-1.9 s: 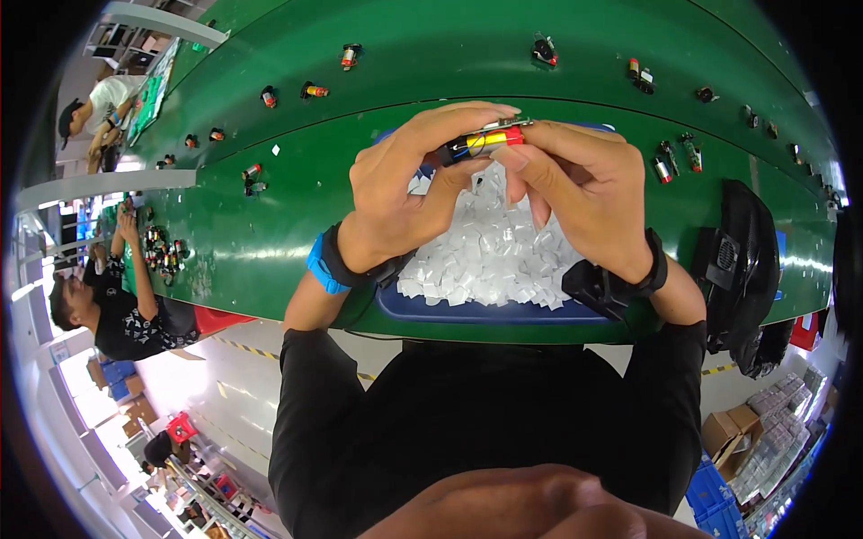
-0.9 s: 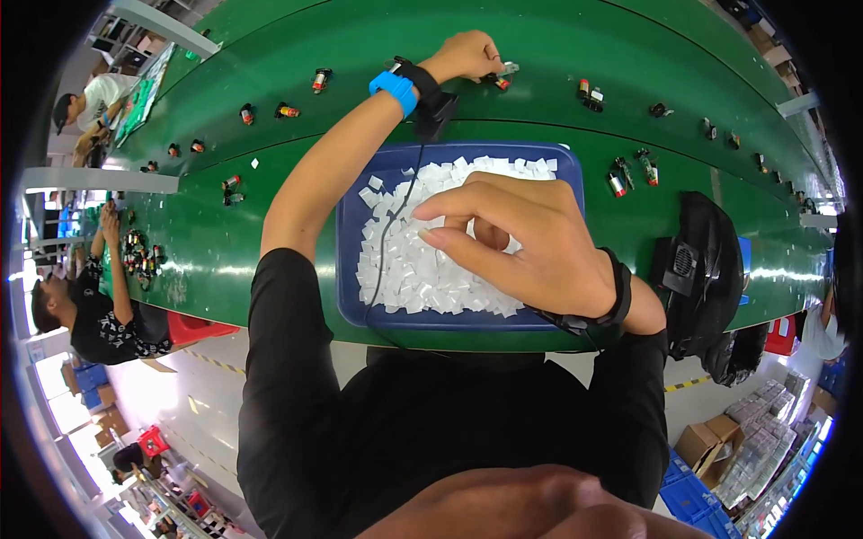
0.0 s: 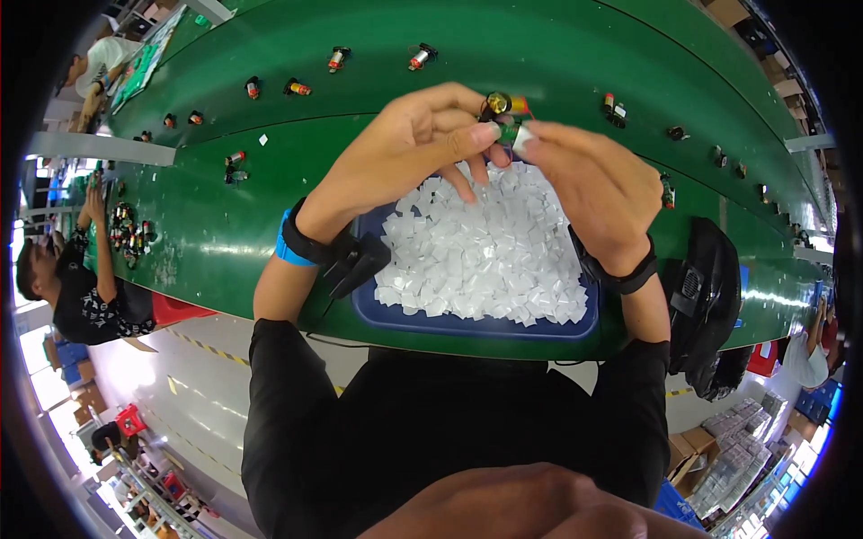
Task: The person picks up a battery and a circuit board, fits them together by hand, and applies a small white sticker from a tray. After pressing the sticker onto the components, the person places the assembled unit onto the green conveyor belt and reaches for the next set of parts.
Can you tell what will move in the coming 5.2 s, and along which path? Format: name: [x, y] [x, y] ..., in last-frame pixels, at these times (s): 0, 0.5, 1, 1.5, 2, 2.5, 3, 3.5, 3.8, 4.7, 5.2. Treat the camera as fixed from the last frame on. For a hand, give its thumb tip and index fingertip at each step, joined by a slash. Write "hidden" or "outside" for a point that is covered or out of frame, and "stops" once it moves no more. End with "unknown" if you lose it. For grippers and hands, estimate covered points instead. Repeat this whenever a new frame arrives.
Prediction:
red-tipped battery and circuit board unit: [504, 116] [504, 116] [507, 142] [512, 154] [500, 147] [513, 122] [534, 138] [516, 128] [507, 130] [390, 75] [390, 75]
red-tipped battery and circuit board unit: [614, 109] [614, 109] [614, 109] [614, 109] [614, 109] [614, 109] [614, 109] [614, 109] [614, 109] [555, 84] [494, 103]
left hand: [499, 149]/[500, 126] [499, 155]/[494, 103] [491, 164]/[497, 117] [497, 163]/[507, 117] [499, 175]/[508, 139] [503, 144]/[503, 106] [502, 157]/[511, 117] [499, 149]/[506, 126] [484, 118]/[491, 124] [476, 106]/[475, 106] [497, 139]/[501, 108]
right hand: [546, 146]/[544, 138] [552, 130]/[555, 110] [547, 156]/[534, 140] [533, 174]/[539, 158] [537, 160]/[536, 151] [543, 168]/[561, 128] [538, 155]/[536, 125] [528, 153]/[534, 119] [517, 151]/[521, 119] [553, 92]/[561, 87] [517, 127]/[510, 106]

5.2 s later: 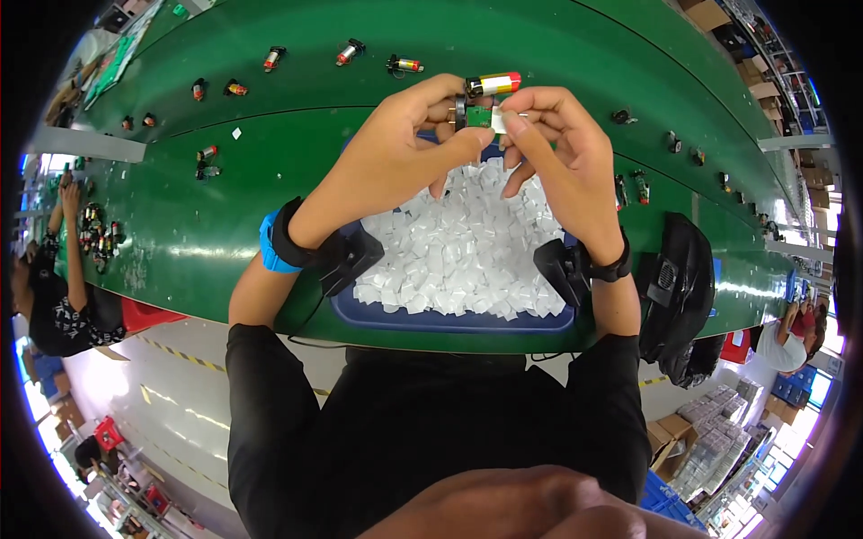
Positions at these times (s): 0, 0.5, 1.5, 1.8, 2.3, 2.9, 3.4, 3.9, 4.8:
red-tipped battery and circuit board unit: [487, 98] [512, 80] [501, 101] [494, 104] [489, 103] [492, 137] [482, 136] [500, 121] [445, 67]
red-tipped battery and circuit board unit: [622, 117] [622, 117] [622, 117] [622, 117] [622, 117] [622, 117] [622, 117] [622, 117] [590, 102]
left hand: [490, 133]/[491, 104] [483, 116]/[486, 98] [470, 102]/[472, 119] [472, 110]/[470, 125] [469, 125]/[460, 112] [477, 130]/[479, 126] [493, 162]/[493, 130] [481, 131]/[488, 95] [448, 64]/[427, 68]
right hand: [509, 122]/[502, 102] [524, 111]/[517, 93] [502, 143]/[515, 115] [516, 131]/[526, 116] [520, 137]/[529, 113] [508, 154]/[516, 144] [515, 154]/[513, 137] [510, 144]/[510, 118] [596, 91]/[601, 80]

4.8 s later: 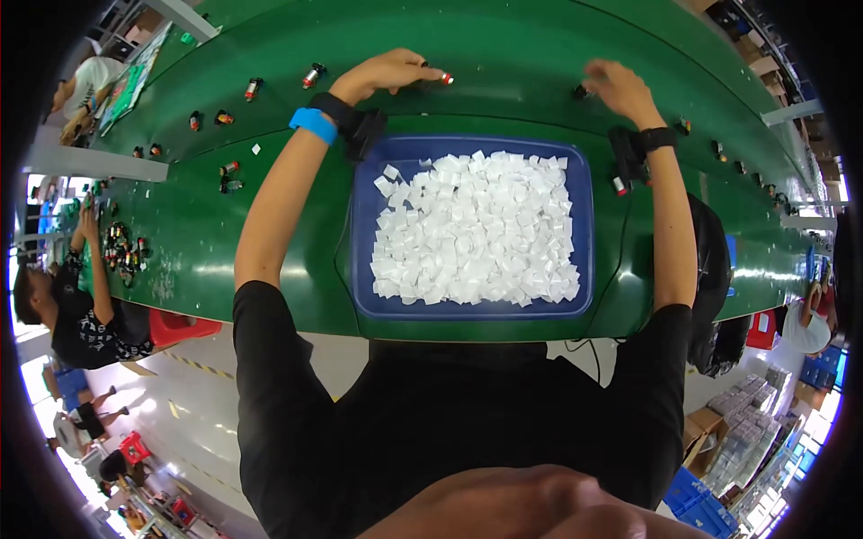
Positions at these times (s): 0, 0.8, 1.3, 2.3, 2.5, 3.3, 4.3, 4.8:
red-tipped battery and circuit board unit: [438, 75] [381, 72] stops
red-tipped battery and circuit board unit: [583, 92] [450, 106] [462, 106] [467, 129] [471, 126] [467, 112] [478, 136] [466, 83]
red-tipped battery and circuit board unit: [646, 107] [646, 107] [646, 107] [646, 107] [646, 107] [646, 107] [646, 107] [583, 94]
left hand: [441, 73]/[423, 79] [442, 97]/[462, 120] [465, 137]/[461, 94] [460, 133]/[467, 110] [467, 130]/[471, 116] [469, 130]/[471, 100] [467, 139]/[474, 146] [470, 77]/[458, 86]
right hand: [585, 80]/[589, 68] [483, 128]/[481, 118] [489, 126]/[492, 117] [492, 145]/[495, 123] [490, 142]/[492, 127] [507, 135]/[520, 115] [480, 147]/[485, 122] [557, 62]/[564, 47]

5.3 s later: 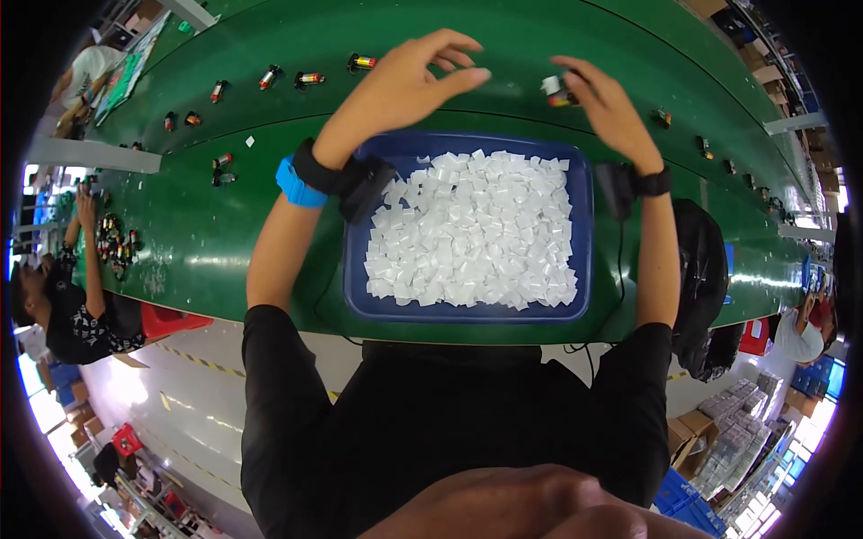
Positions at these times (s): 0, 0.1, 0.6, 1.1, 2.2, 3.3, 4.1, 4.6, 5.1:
red-tipped battery and circuit board unit: [558, 90] [518, 116] [512, 103] [501, 112] [510, 131] [507, 158] [511, 153] [507, 139] [507, 139]
left hand: [481, 78]/[477, 46] [498, 100]/[487, 77] [485, 92]/[491, 112] [483, 107]/[491, 114] [490, 129]/[494, 116] [491, 165]/[492, 150] [487, 162]/[492, 144] [485, 132]/[484, 123] [486, 135]/[485, 123]
right hand: [569, 75]/[555, 59] [524, 90]/[506, 64] [518, 106]/[521, 69] [519, 113]/[525, 89] [524, 142]/[511, 113] [520, 168]/[512, 140] [529, 160]/[521, 133] [523, 147]/[516, 125] [530, 134]/[506, 128]

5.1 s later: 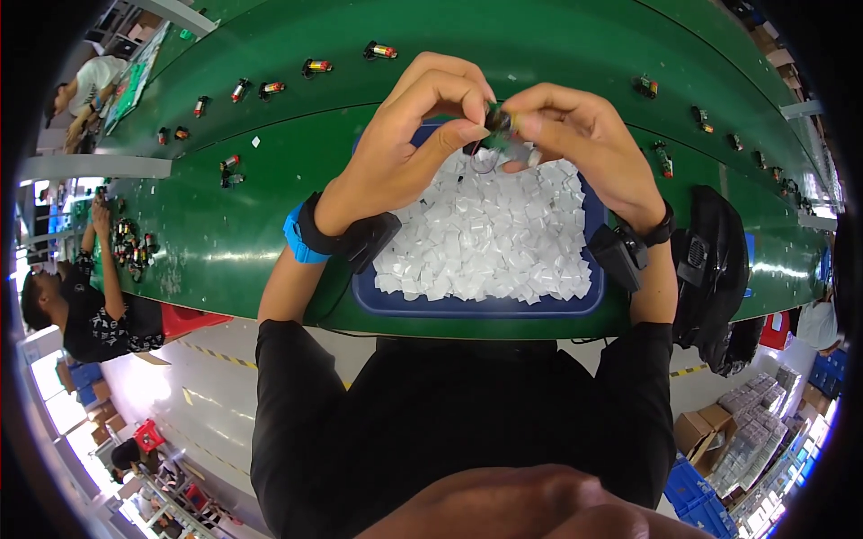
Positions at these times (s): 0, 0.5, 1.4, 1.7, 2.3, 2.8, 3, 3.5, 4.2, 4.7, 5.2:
red-tipped battery and circuit board unit: [502, 127] [502, 130] [511, 123] [510, 126] [519, 108] [512, 113] [514, 124] [485, 144] [483, 142] [476, 148] [483, 138]
left hand: [477, 125]/[476, 111] [482, 131]/[488, 107] [474, 133]/[479, 118] [475, 127]/[480, 108] [492, 138]/[488, 123] [488, 131]/[485, 112] [488, 140]/[484, 118] [454, 110]/[471, 127] [473, 120]/[497, 125] [478, 121]/[495, 145] [479, 143]/[495, 125]
right hand: [525, 120]/[501, 115] [525, 124]/[503, 114] [531, 108]/[503, 110] [532, 113]/[509, 106] [520, 120]/[517, 94] [525, 117]/[519, 94] [519, 136]/[517, 111] [514, 153]/[509, 136] [512, 149]/[501, 134] [515, 152]/[504, 141] [512, 151]/[505, 131]

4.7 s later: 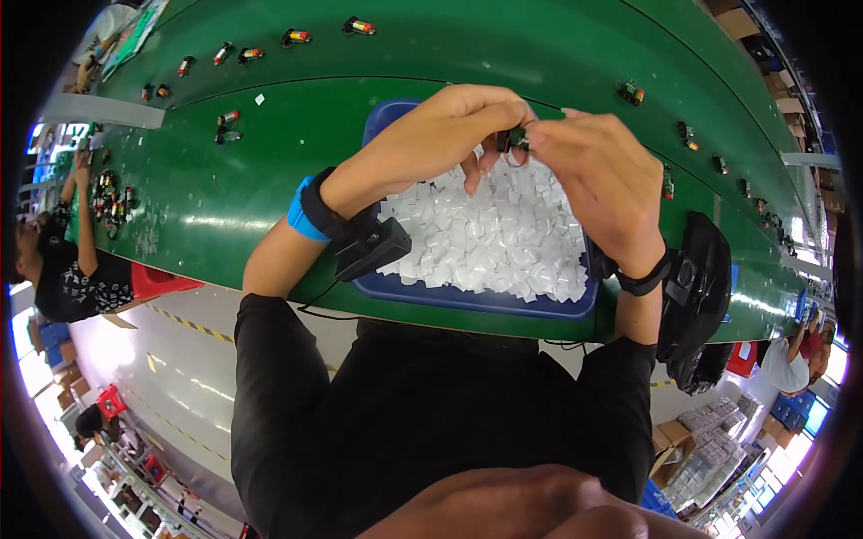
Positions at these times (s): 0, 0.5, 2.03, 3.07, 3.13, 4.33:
red-tipped battery and circuit board unit: [515, 139] [521, 131] [537, 111] [528, 143] [528, 142] [359, 56]
left hand: [519, 113]/[528, 140] [514, 135]/[528, 120] [525, 125]/[547, 90] [541, 165]/[530, 147] [539, 158]/[528, 145] [530, 49]/[527, 52]
right hand: [548, 151]/[546, 138] [543, 149]/[545, 129] [553, 128]/[548, 103] [549, 126]/[556, 112] [555, 123]/[562, 105] [615, 65]/[612, 64]

